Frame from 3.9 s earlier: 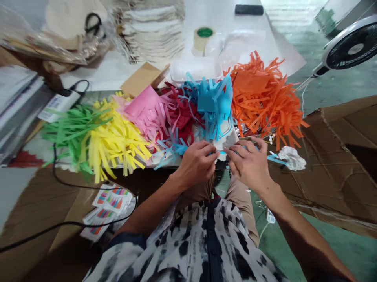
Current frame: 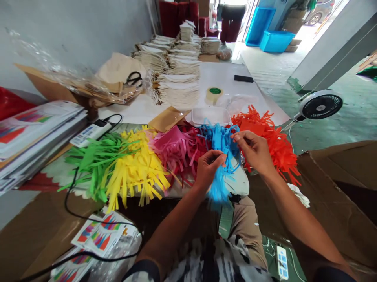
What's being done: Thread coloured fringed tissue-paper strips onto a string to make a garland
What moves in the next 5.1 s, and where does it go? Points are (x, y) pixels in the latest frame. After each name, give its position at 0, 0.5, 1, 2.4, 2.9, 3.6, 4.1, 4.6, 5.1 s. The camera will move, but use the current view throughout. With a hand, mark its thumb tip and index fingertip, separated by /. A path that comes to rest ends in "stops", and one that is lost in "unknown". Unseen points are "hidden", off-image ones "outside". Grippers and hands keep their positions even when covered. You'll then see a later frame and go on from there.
blue fringed tissue-paper strip: (219, 185) (218, 189) (225, 194) (236, 207) (240, 205) (247, 202) (292, 138) (280, 142) (280, 142)
left hand: (226, 155)/(224, 157) (227, 161)/(224, 162) (240, 169)/(236, 169) (251, 182)/(248, 183) (256, 187)/(249, 178) (258, 191)/(255, 195) (226, 157)/(228, 158) (219, 146)/(221, 149) (224, 133)/(227, 132)
right hand: (234, 139)/(231, 141) (231, 156)/(226, 155) (243, 164)/(237, 165) (255, 181)/(252, 182) (258, 186)/(255, 183) (264, 187)/(261, 192) (296, 140)/(287, 133) (235, 149)/(232, 147) (235, 140)/(231, 136)

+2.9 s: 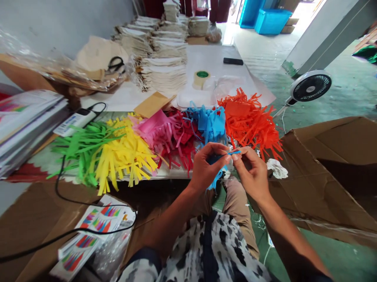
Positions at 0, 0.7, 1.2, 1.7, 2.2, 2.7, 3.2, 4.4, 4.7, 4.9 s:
blue fringed tissue-paper strip: (219, 175) (227, 175) (271, 113) (260, 118) stops
blue fringed tissue-paper strip: hidden hidden (212, 123) (211, 126) (210, 123) (210, 115) (212, 113) (243, 144) (240, 187) (241, 181)
left hand: (232, 157)/(226, 151) (237, 162)/(235, 168) (210, 137)/(213, 138) (205, 127)/(207, 131) (207, 114)/(210, 112) (197, 96)/(197, 92) (199, 97)/(200, 100) (246, 133)/(234, 136) (256, 174)/(243, 164) (230, 168)/(232, 153)
right hand: (234, 156)/(233, 155) (241, 157)/(239, 163) (273, 113)/(266, 108) (220, 130)/(218, 129) (218, 120)/(215, 117) (219, 95)/(215, 97) (212, 81)/(212, 85) (262, 139)/(248, 127) (260, 159)/(241, 156) (259, 160)/(261, 165)

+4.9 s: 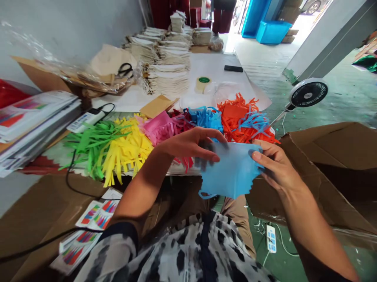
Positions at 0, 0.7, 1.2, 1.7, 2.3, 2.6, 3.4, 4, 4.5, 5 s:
blue fringed tissue-paper strip: (231, 169) (222, 158) (219, 160) (218, 160) (224, 160) (225, 159) (218, 160) (218, 163) (214, 163) (216, 165)
left hand: (223, 159)/(226, 148) (222, 180)/(224, 169) (208, 163)/(208, 163) (207, 157)/(203, 156) (221, 183)/(226, 166) (221, 180)/(225, 161) (225, 185)/(224, 164) (215, 184)/(218, 172) (211, 172)/(207, 170) (209, 172)/(209, 170)
right hand: (248, 153)/(251, 159) (224, 180)/(224, 163) (230, 164)/(231, 169) (229, 160)/(233, 163) (251, 158)/(248, 151) (231, 174)/(227, 167) (224, 175)/(220, 167) (223, 180)/(220, 167) (219, 181)/(213, 168) (228, 175)/(224, 171)

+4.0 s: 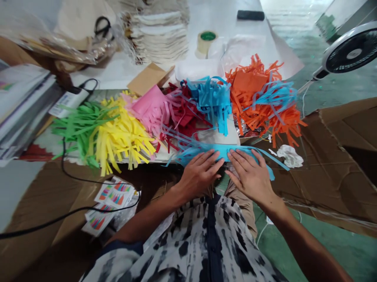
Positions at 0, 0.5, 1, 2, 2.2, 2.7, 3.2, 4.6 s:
blue fringed tissue-paper strip: (223, 152) (218, 152) (221, 155) (217, 155) (217, 155) (216, 155) (223, 154) (223, 152)
left hand: (219, 175)/(222, 161) (215, 162)/(210, 159) (211, 162)/(212, 159) (208, 158)/(203, 158) (207, 156)/(203, 157) (206, 153)/(201, 156) (211, 156)/(217, 154) (216, 155)/(212, 156)
right hand: (228, 170)/(225, 155) (223, 172)/(217, 158) (234, 164)/(230, 160) (228, 153)/(231, 155) (227, 153)/(231, 154) (227, 151)/(232, 153) (237, 150)/(238, 147) (232, 154)/(233, 153)

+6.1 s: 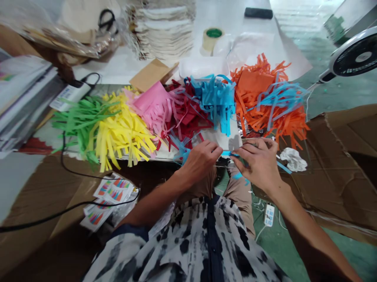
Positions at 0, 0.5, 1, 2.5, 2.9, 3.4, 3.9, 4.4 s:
blue fringed tissue-paper strip: (227, 154) (224, 152) (224, 154) (210, 153) (205, 144) (197, 144) (207, 156) (221, 170)
left hand: (219, 154)/(219, 155) (217, 151)/(212, 152) (218, 163)/(221, 156) (228, 131)/(220, 132) (220, 121)/(218, 120) (209, 108)/(209, 113) (222, 138)/(220, 141) (240, 159)/(239, 162)
right hand: (233, 156)/(233, 155) (233, 151)/(234, 152) (233, 159)/(225, 155) (225, 92)/(228, 101) (210, 75)/(209, 72) (215, 71)/(216, 75) (231, 139)/(231, 139) (250, 161)/(246, 161)

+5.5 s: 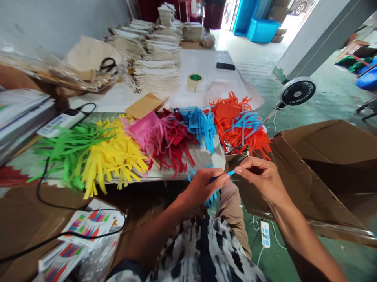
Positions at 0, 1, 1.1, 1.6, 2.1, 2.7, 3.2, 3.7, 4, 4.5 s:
blue fringed tissue-paper strip: (214, 186) (246, 119) stops
red fringed tissue-paper strip: (178, 141) (178, 141) (178, 141) (180, 145) (176, 142) (180, 123) (197, 136) (216, 150) (228, 159) (236, 180)
left hand: (229, 177)/(226, 189) (189, 150)/(189, 150) (180, 146)/(181, 143) (175, 138)/(177, 138) (171, 136)/(168, 131) (166, 142)/(163, 138) (158, 148)/(165, 135) (171, 143)/(177, 132) (185, 148)/(193, 142) (240, 177)/(233, 176)
right hand: (234, 170)/(239, 175) (231, 128)/(227, 121) (224, 132)/(221, 125) (185, 136)/(180, 134) (175, 128)/(172, 131) (183, 105)/(182, 107) unknown

